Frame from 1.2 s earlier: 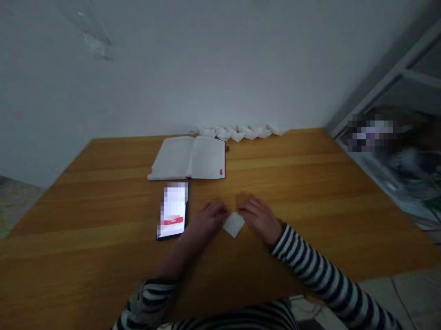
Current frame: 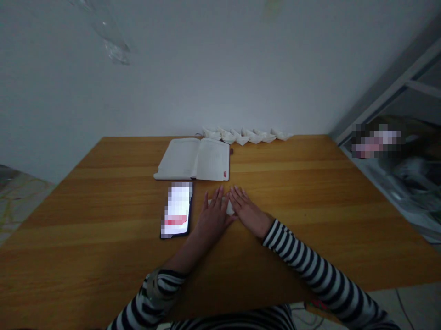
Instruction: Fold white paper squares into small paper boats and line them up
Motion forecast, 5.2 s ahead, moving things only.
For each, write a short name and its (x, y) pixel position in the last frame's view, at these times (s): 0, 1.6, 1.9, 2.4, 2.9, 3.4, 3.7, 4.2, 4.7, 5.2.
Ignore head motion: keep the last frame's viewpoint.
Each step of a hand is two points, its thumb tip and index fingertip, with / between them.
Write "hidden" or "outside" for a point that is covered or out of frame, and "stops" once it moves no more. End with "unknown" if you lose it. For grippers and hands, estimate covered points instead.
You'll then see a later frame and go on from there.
folded white paper: (229, 208) (236, 198) (242, 204) (238, 206) (236, 191) (236, 193) (238, 192) (236, 190) (233, 190) (234, 197)
left hand: (236, 215)/(229, 196) (226, 204)/(232, 195) (231, 207)/(239, 200) (234, 203)/(235, 200) (227, 194)/(229, 197) (223, 191)/(229, 196) (226, 194)/(226, 186) (225, 195)/(225, 188) (221, 191)/(223, 184) (213, 184)/(234, 193)
right hand: (234, 208)/(227, 195) (244, 198)/(242, 188) (247, 192)/(243, 190) (247, 194)/(244, 198) (253, 191)/(249, 185) (252, 192)/(249, 192) (254, 191)/(253, 188) (250, 195)/(249, 191) (249, 197)/(248, 196) (248, 196)/(247, 195)

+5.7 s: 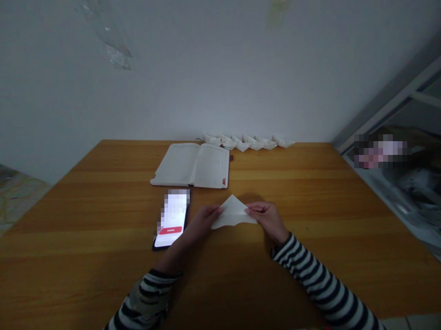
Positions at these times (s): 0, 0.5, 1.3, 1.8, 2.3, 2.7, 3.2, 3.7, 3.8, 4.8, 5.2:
folded white paper: (233, 213) (235, 208) (233, 197) (236, 200) (237, 201) (238, 203) (227, 214) (231, 205) (232, 205) (226, 202) (227, 204)
left hand: (227, 209)/(228, 220) (224, 207)/(227, 196) (219, 200)/(218, 186) (227, 210)/(231, 198) (232, 212)/(232, 202) (223, 212)/(227, 196) (222, 214)/(228, 195) (223, 204)/(231, 196) (223, 203)/(232, 196) (218, 199)/(210, 184) (227, 210)/(228, 198)
right hand: (245, 210)/(244, 208) (249, 207)/(248, 205) (247, 205)/(246, 203) (245, 206)/(243, 197) (238, 210)/(251, 190) (237, 210)/(248, 191) (235, 215)/(229, 205) (236, 208)/(232, 203) (231, 211)/(230, 204) (232, 211)/(230, 222) (238, 210)/(241, 192)

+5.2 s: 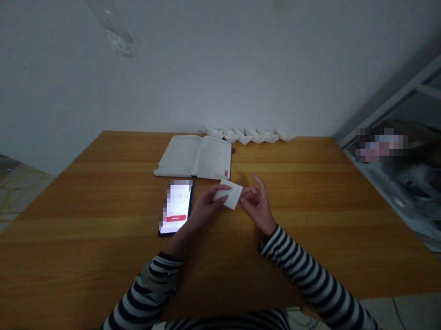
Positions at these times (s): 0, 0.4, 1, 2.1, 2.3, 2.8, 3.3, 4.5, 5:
folded white paper: (229, 193) (231, 197) (232, 195) (236, 198) (235, 198) (236, 199) (237, 197) (232, 206) (235, 201)
left hand: (229, 200)/(230, 188) (230, 212)/(231, 193) (230, 209)/(232, 203) (231, 202)/(230, 193) (228, 201)/(228, 197) (228, 196)/(223, 200) (229, 193)/(224, 183) (235, 199)/(232, 199) (228, 196)/(231, 187)
right hand: (239, 199)/(242, 183) (239, 205)/(238, 195) (234, 211)/(234, 192) (241, 201)/(243, 205) (239, 206)/(239, 196) (244, 196)/(249, 203) (244, 192)/(249, 191) (232, 203)/(234, 192) (244, 195)/(243, 183)

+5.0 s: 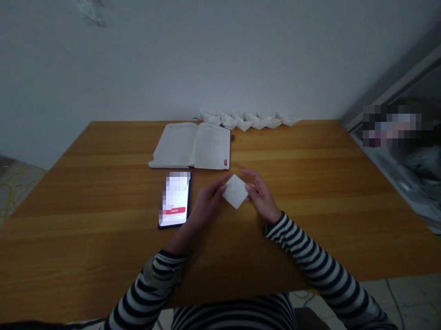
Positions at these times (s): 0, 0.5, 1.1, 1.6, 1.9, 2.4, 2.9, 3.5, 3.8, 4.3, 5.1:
folded white paper: (236, 192) (233, 195) (239, 189) (236, 191) (232, 195) (235, 198) (233, 195) (236, 199) (234, 206) (234, 208) (231, 203)
left hand: (228, 186)/(231, 177) (234, 189)/(230, 204) (238, 199)/(243, 186) (232, 194)/(236, 193) (234, 193)/(230, 203) (225, 195)/(236, 193) (231, 194)/(234, 194) (235, 196)/(235, 201) (234, 200)/(234, 205) (232, 201)/(234, 206) (229, 194)/(229, 204)
right hand: (245, 185)/(243, 173) (241, 188)/(239, 178) (243, 187)/(242, 176) (247, 183)/(240, 182) (237, 194)/(238, 198) (245, 191)/(242, 192) (244, 191)/(236, 185) (240, 188)/(241, 199) (237, 198)/(243, 206) (235, 201)/(241, 209) (235, 194)/(235, 205)

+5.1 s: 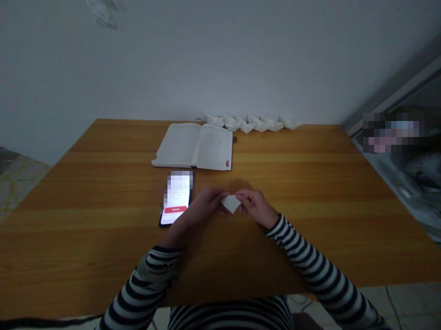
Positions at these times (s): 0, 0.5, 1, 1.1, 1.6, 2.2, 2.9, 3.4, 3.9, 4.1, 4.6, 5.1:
folded white paper: (232, 204) (238, 189) (237, 190) (237, 190) (235, 193) (231, 190) (233, 196) (234, 204) (235, 203) (234, 199) (234, 197) (226, 192)
left hand: (230, 195)/(229, 205) (235, 195)/(241, 191) (236, 196)/(242, 187) (236, 196)/(244, 189) (232, 195)/(235, 193) (236, 193)/(228, 188) (236, 203)/(233, 204) (236, 196)/(230, 210) (233, 196)/(237, 194) (234, 194)/(238, 190) (232, 193)/(238, 184) (218, 179)/(224, 184)
right hand: (235, 195)/(235, 206) (238, 189)/(234, 181) (237, 189)/(232, 175) (238, 189)/(233, 175) (237, 194)/(231, 181) (232, 193)/(233, 182) (236, 191)/(238, 203) (236, 193)/(234, 202) (237, 190)/(237, 202) (238, 189)/(235, 199) (237, 189)/(236, 203) (238, 191)/(231, 190)

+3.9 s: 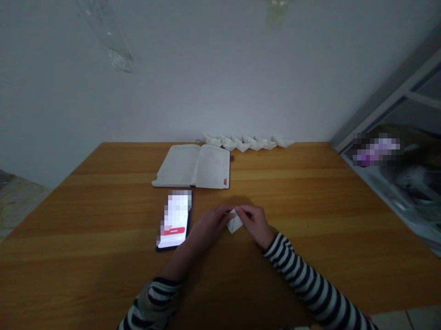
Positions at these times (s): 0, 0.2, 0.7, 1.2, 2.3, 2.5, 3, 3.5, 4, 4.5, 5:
folded white paper: (234, 222) (233, 218) (233, 216) (226, 211) (233, 223) (233, 217) (233, 209) (234, 207) (237, 212) (236, 210) (234, 209)
left hand: (233, 215)/(237, 213) (233, 212)/(238, 208) (232, 212)/(237, 202) (218, 198)/(223, 203) (230, 234)/(229, 225) (231, 230)/(233, 223) (232, 218)/(231, 217) (231, 214)/(231, 214) (228, 217)/(231, 218) (234, 216)/(228, 207) (226, 204)/(229, 198)
right hand: (236, 209)/(237, 221) (237, 208)/(235, 218) (236, 208)/(236, 222) (237, 210)/(231, 209) (240, 220)/(242, 224) (241, 215)/(242, 218) (239, 215)/(243, 214) (241, 213)/(241, 215) (243, 215)/(240, 215) (243, 212)/(249, 203) (247, 202)/(244, 197)

